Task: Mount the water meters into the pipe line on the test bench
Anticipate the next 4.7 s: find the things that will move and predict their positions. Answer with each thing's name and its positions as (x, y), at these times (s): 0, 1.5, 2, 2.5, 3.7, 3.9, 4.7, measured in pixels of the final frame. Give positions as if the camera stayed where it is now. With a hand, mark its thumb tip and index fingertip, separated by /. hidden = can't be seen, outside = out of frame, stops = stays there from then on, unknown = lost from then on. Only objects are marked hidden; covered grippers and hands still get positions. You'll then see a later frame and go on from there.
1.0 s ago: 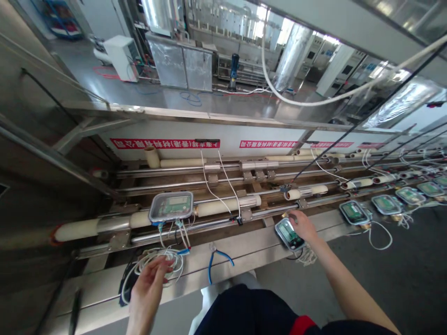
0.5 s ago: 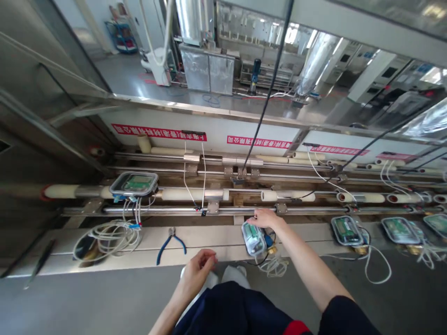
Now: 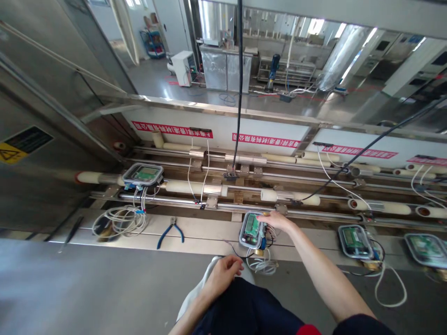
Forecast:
water meter with clear lid and cables: (251, 230) (244, 185) (243, 185) (242, 187) (243, 181) stops
water meter with clear lid and cables: (355, 241) (355, 241) (355, 241) (355, 241) (355, 241) (352, 235) (364, 235)
left hand: (242, 262)/(243, 266) (237, 190)/(238, 192) (240, 190)/(242, 191) (239, 192)/(241, 192) (296, 245)/(291, 244) (312, 247)/(305, 246) (360, 247)/(358, 249)
right hand: (260, 213)/(264, 220) (253, 191)/(246, 196) (279, 207)/(277, 212) (310, 196)/(311, 198) (364, 222)/(362, 222) (355, 223)/(356, 225) (383, 240)/(375, 242)

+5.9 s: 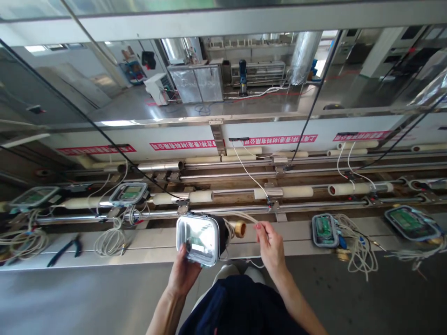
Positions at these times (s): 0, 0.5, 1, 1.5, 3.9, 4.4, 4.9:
water meter with clear lid and cables: (199, 239) (199, 236) (224, 205) (224, 191) (223, 187) stops
left hand: (188, 241)/(192, 239) (185, 245)/(189, 237) (214, 212)/(219, 210) (219, 193)/(223, 197) (236, 228)/(237, 224) (306, 246)/(303, 251) (305, 254)/(305, 258)
right hand: (258, 227)/(254, 230) (241, 241)/(235, 244) (236, 233)/(234, 228) (238, 223)/(237, 221) (343, 214)/(344, 213) (324, 213)/(335, 218) (337, 220)/(341, 225)

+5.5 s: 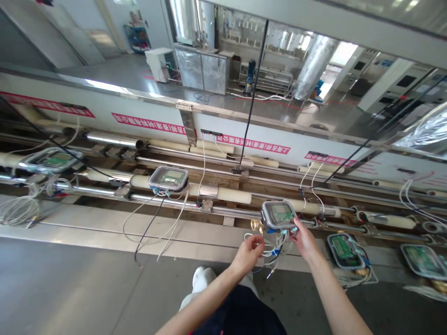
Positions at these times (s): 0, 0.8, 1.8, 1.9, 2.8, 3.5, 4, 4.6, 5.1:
water meter with clear lid and cables: (280, 214) (276, 191) (270, 192) stops
water meter with clear lid and cables: (344, 251) (344, 251) (344, 251) (344, 251) (344, 251) (344, 251) (344, 251) (341, 246) (346, 230)
left hand: (264, 246)/(264, 241) (270, 213)/(267, 210) (262, 197)/(263, 199) (262, 197)/(263, 199) (262, 198)/(263, 199) (257, 214)/(258, 213) (284, 252)/(282, 254) (338, 265)/(335, 266) (368, 250)/(365, 257)
right hand: (294, 220)/(290, 222) (287, 196)/(281, 199) (288, 202)/(285, 200) (304, 203)/(303, 201) (335, 210)/(333, 212) (335, 220)/(336, 216) (373, 250)/(372, 250) (347, 229)/(351, 236) (364, 225)/(360, 232)

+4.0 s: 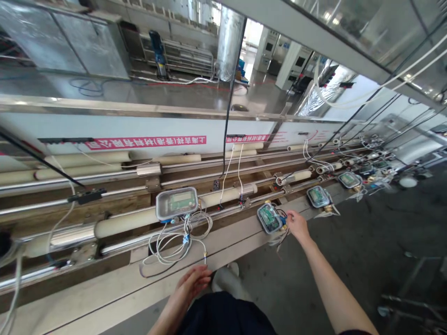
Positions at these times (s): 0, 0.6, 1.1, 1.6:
water meter with clear lid and cables: (269, 218) (273, 216) (273, 201) (282, 180)
left hand: (202, 267)/(206, 266) (262, 243)/(262, 243) (280, 218)/(281, 222) (279, 184)/(277, 188)
right hand: (286, 214)/(286, 213) (268, 203)/(273, 207) (279, 194)/(278, 201) (289, 182)/(285, 185)

